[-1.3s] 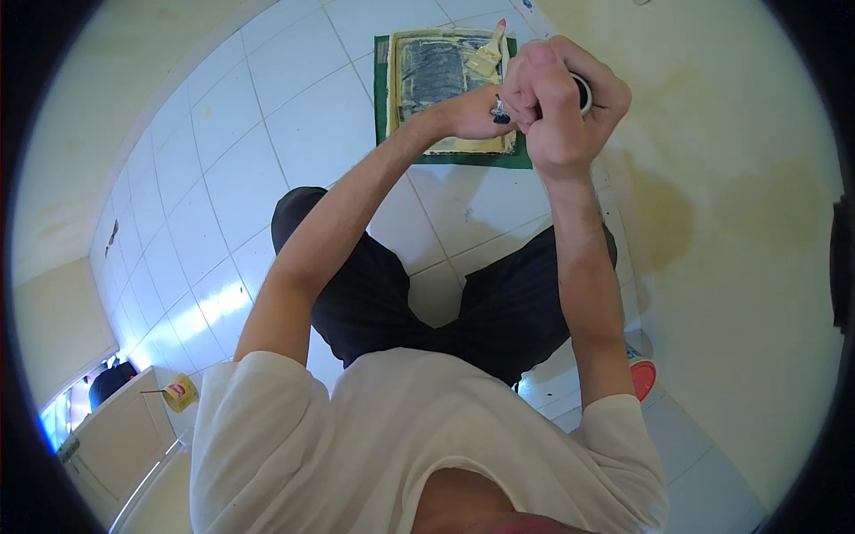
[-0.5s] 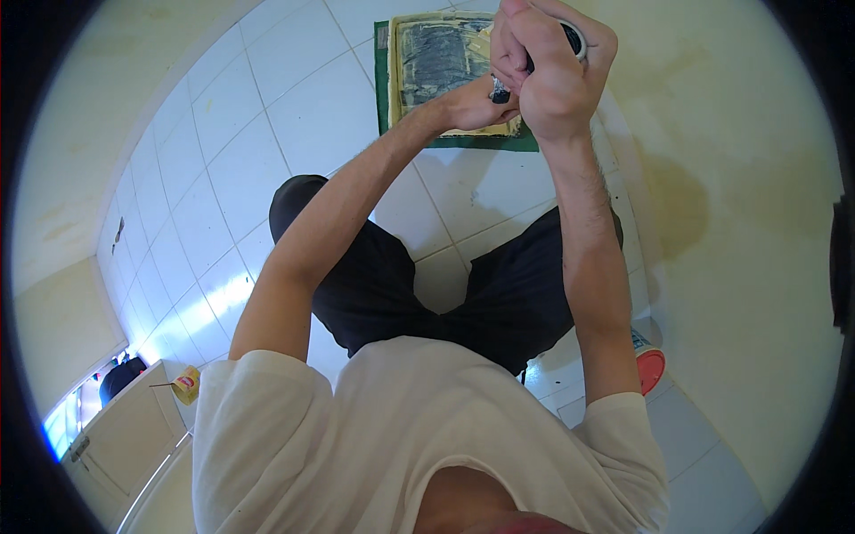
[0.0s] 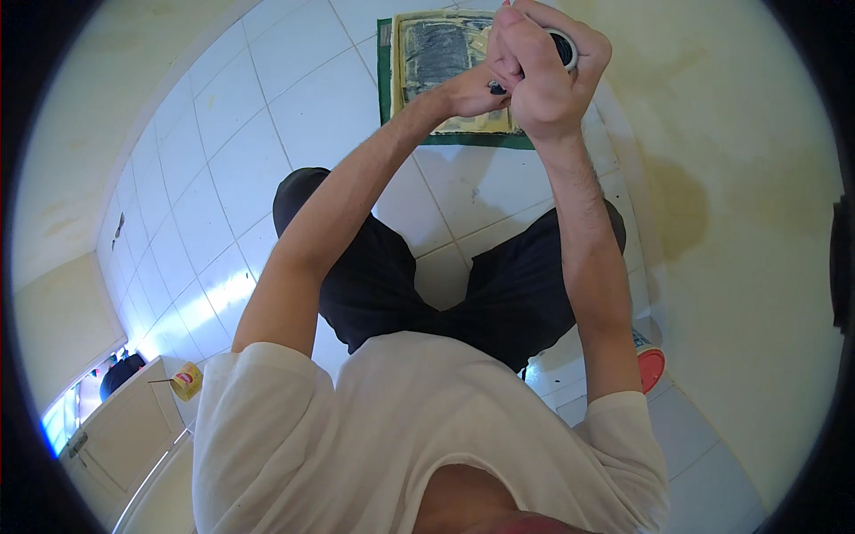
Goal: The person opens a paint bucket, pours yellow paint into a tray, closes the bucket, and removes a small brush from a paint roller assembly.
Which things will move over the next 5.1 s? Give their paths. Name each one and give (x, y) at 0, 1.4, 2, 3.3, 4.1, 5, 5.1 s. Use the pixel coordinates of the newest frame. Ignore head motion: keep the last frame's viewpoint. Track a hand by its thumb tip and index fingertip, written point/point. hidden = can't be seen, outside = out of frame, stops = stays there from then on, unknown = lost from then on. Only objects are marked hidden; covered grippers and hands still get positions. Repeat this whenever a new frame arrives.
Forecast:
paint roller on a long handle: (497, 87) (506, 82) (553, 54) (445, 98) (449, 182) (460, 173) (447, 172)
left hand: (519, 96)/(522, 92) (519, 95)/(524, 91) (512, 98)/(518, 70) (487, 94)/(455, 102) (485, 172)/(454, 168) (498, 156)/(465, 157) (483, 158)/(453, 154)
right hand: (509, 18)/(511, 62) (527, 24)/(534, 69) outside/(629, 28) (427, 126)/(440, 139) (426, 233)/(439, 240) (443, 227)/(454, 237) (426, 218)/(438, 227)

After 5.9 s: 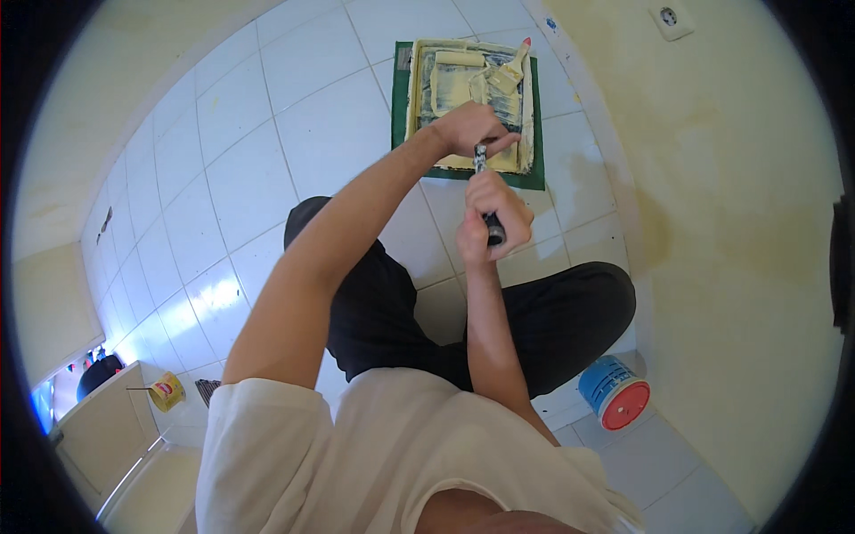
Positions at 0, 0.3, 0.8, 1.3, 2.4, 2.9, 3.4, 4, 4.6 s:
paint roller on a long handle: (480, 156) (482, 160) (508, 216) (530, 243) (492, 241) (467, 227) (463, 245) (461, 244) (497, 184)
left hand: (515, 145)/(480, 144) (516, 142)/(484, 145) (536, 196)/(499, 194) (551, 225)/(512, 226) (513, 247)/(481, 235) (488, 231)/(457, 219) (488, 248)/(453, 238) (478, 246)/(454, 232) (503, 203)/(490, 200)
right hand: (471, 206)/(478, 211) (474, 216)/(482, 216) (513, 284)/(517, 284) (552, 316)/(555, 310) (506, 303)/(509, 305) (460, 289)/(469, 290) (452, 309)/(463, 309) (445, 308)/(454, 306) (516, 178)/(521, 202)

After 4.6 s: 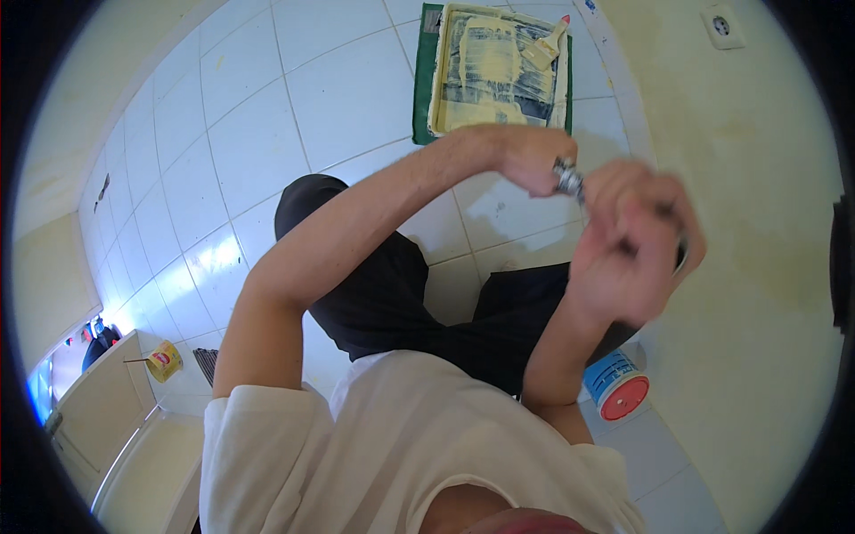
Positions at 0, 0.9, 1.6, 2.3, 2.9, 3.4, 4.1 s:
paint roller on a long handle: (568, 178) (602, 66) (628, 102) (642, 123) (620, 113) (609, 116) (624, 135)
left hand: (555, 193)/(540, 187) (616, 100)/(580, 117) (613, 118)/(591, 128) (626, 144)/(592, 154) (606, 131)/(588, 138) (601, 127)/(583, 134) (623, 150)/(596, 160)
right hand: (631, 193)/(625, 217) (698, 2)/(675, 51) (731, 87)/(704, 118) (739, 68)/(716, 121) (721, 69)/(681, 112) (710, 82)/(663, 123) (713, 66)/(684, 134)

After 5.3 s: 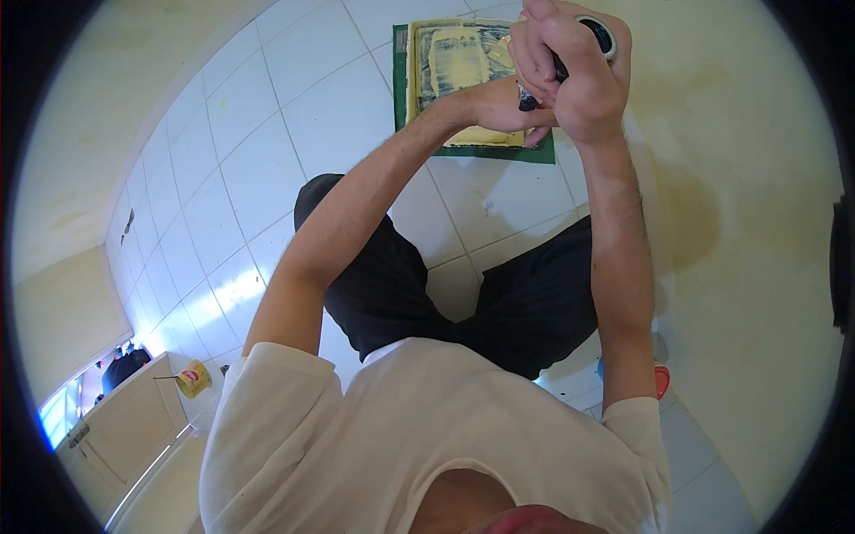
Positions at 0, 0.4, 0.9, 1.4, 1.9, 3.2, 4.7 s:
paint roller on a long handle: (526, 99) (550, 90) (561, 80) (556, 85) (548, 102) (539, 91) (524, 93)
left hand: (561, 124)/(533, 139) (580, 122)/(557, 135) (587, 114)/(560, 123) (573, 111)/(557, 126) (580, 131)/(550, 144) (571, 112)/(548, 120) (549, 120)/(536, 130)
right hand: (540, 8)/(557, 78) (586, 12)/(588, 70) (622, 11)/(608, 65) (603, 13)/(597, 73) (587, 17)/(587, 87) (586, 34)/(575, 85) (557, 32)/(554, 78)

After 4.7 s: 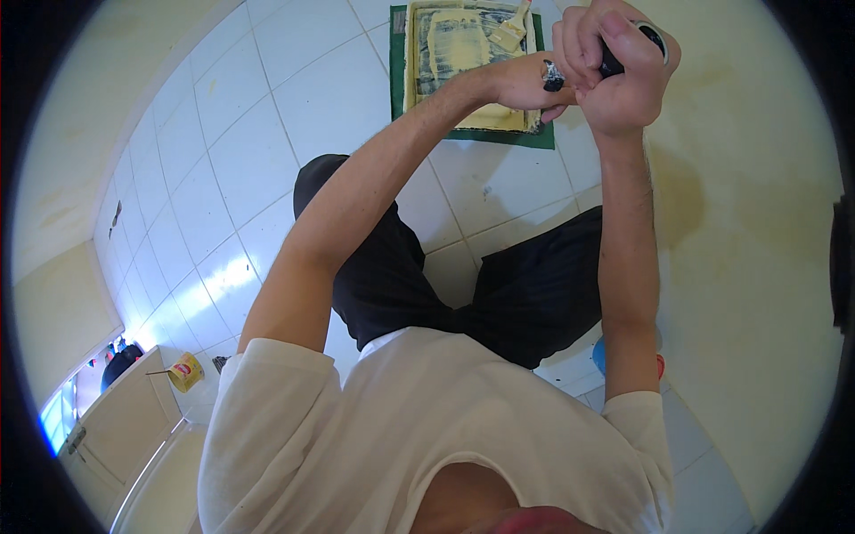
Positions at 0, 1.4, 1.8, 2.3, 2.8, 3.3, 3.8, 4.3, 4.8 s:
paint roller on a long handle: (552, 76) (486, 88) (468, 67) (464, 71) (472, 106) (470, 101) (470, 109) (474, 97) (476, 86)
left hand: (567, 105)/(553, 115) (503, 115)/(504, 103) (514, 69)/(475, 73) (510, 67)/(472, 73) (521, 107)/(477, 108) (519, 100)/(476, 100) (525, 112)/(477, 112) (529, 100)/(486, 102) (524, 92)/(484, 94)
right hand: (612, 17)/(597, 63) (488, 179)/(512, 151) (459, 146)/(482, 115) (453, 152)/(476, 121) (453, 207)/(484, 173) (452, 202)/(479, 167) (444, 216)/(476, 181) (451, 201)/(483, 168) (460, 174)/(488, 143)

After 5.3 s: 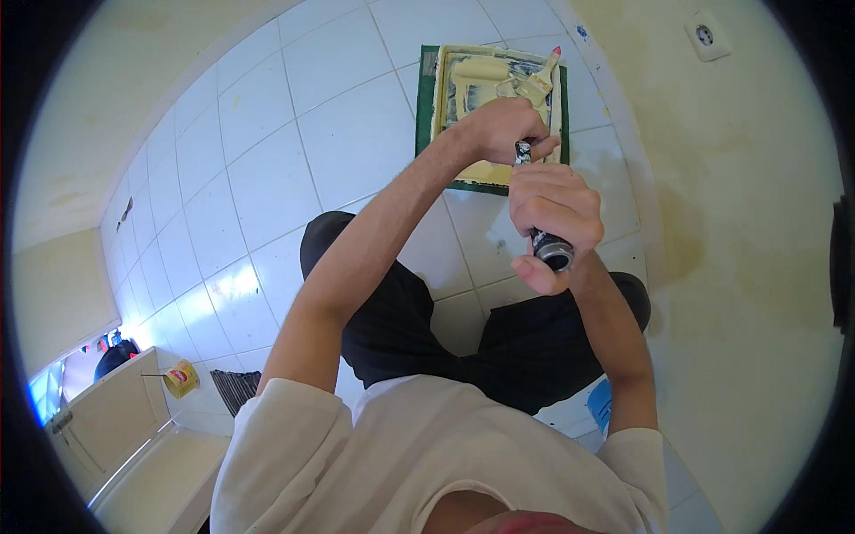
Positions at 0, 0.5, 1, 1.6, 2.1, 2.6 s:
paint roller on a long handle: (522, 152) (507, 144) (514, 198) (504, 146) (493, 124) (491, 177)
left hand: (555, 144)/(519, 146) (539, 132)/(506, 137) (550, 192)/(517, 195) (543, 135)/(509, 143) (526, 115)/(498, 123) (532, 165)/(495, 170)
right hand: (516, 260)/(540, 232) (493, 229)/(517, 206) (504, 319)/(530, 279) (488, 250)/(508, 214) (480, 199)/(499, 177) (470, 274)/(498, 249)

